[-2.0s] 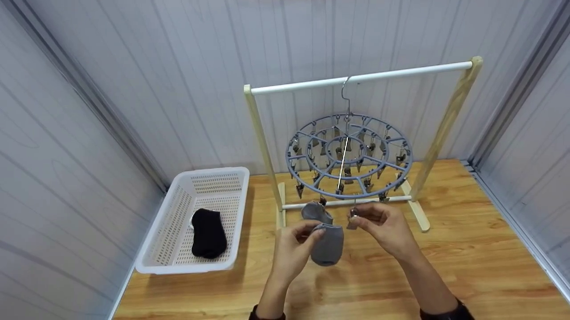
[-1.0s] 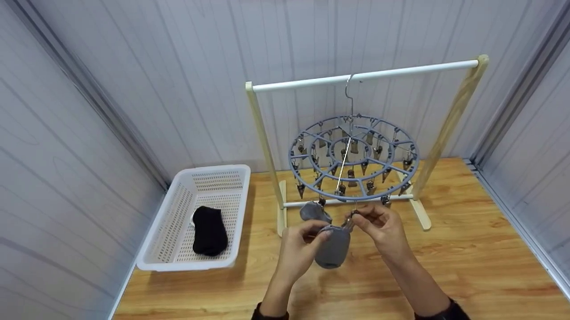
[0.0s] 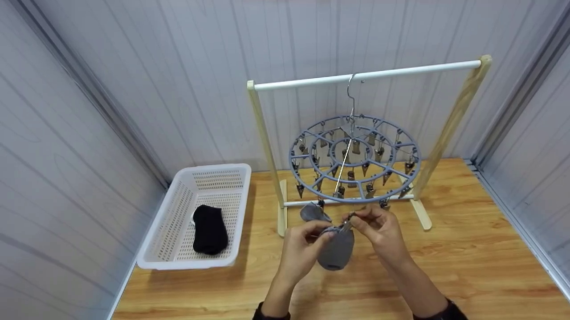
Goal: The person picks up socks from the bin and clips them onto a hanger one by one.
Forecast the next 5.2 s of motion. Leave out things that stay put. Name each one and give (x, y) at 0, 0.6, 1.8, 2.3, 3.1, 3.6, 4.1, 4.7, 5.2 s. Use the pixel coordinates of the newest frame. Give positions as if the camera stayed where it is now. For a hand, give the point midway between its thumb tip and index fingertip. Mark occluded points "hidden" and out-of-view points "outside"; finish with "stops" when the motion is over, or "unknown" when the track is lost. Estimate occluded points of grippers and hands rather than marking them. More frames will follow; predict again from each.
gray sock: (336, 250) (335, 250) (325, 247) (316, 244) (309, 242) (309, 242) (310, 242) (316, 234) (322, 224)
left hand: (332, 228) (332, 228) (324, 225) (311, 222) (304, 220) stops
right hand: (348, 217) (346, 219) (347, 210) (358, 209) (355, 208) (352, 206) stops

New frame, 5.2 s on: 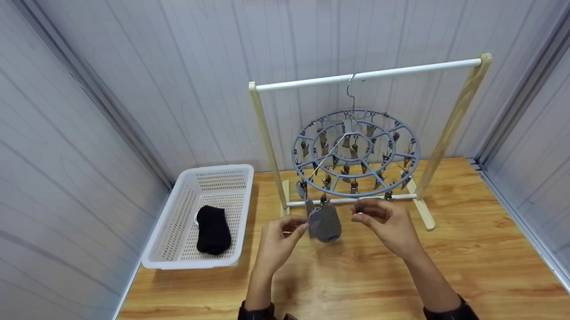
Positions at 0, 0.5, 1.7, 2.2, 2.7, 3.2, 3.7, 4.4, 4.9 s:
left hand: (305, 221) (301, 218) (239, 202) (223, 196) (214, 201) (210, 208) (206, 212) stops

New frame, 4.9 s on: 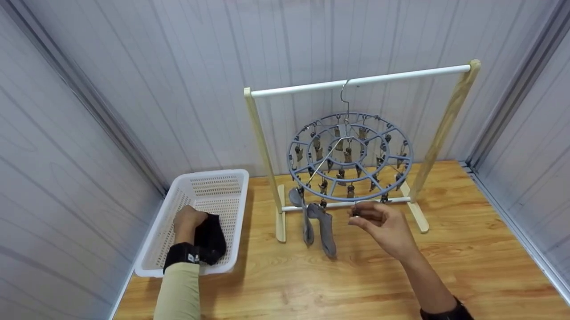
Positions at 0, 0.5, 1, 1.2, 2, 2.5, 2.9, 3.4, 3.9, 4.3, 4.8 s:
black sock: (211, 236) (211, 236) (210, 235) (209, 234) (207, 233) (209, 233) (216, 233) (222, 225) (249, 221) (282, 236) (303, 238)
left hand: (198, 217) (199, 216) (199, 212) (199, 211) (198, 208) (201, 210) (203, 211) (221, 212) (243, 214) (267, 216) (286, 220)

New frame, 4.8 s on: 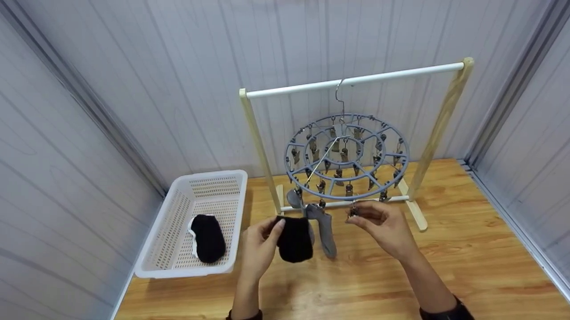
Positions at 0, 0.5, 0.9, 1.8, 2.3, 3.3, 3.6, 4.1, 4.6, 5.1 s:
black sock: (295, 239) (310, 243) (314, 243) (319, 245) (321, 246) (325, 249) (323, 251) (322, 252) (323, 252) (317, 247)
left hand: (283, 220) (303, 222) (308, 222) (314, 225) (316, 226) (321, 228) (321, 227) (320, 226) (320, 226) (313, 224)
right hand: (347, 212) (344, 214) (339, 216) (342, 220) (343, 222) (340, 224) (338, 225) (336, 226) (335, 223) (333, 217)

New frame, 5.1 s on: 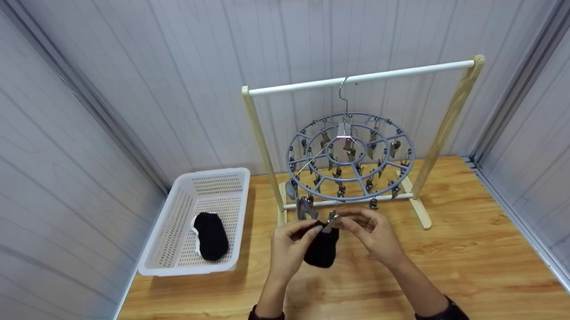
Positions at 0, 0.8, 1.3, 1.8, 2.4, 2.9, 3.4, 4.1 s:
black sock: (322, 246) (305, 242) (302, 240) (302, 241) (303, 241) (303, 240) (311, 235) (324, 224)
left hand: (317, 223) (300, 218) stops
right hand: (338, 216) (348, 215) stops

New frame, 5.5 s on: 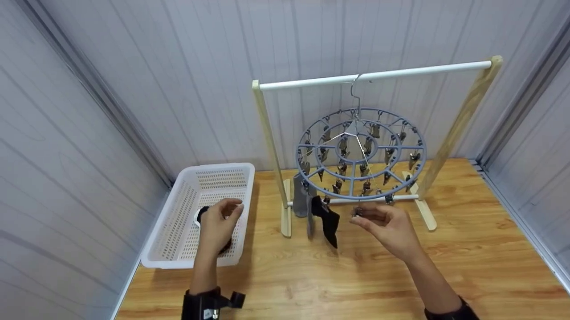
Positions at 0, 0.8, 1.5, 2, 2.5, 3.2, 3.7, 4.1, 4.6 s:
black sock: (223, 242) (223, 242) (223, 242) (223, 242) (218, 232) (219, 231) stops
left hand: (240, 202) (218, 198) (218, 207) (216, 208) (210, 210) stops

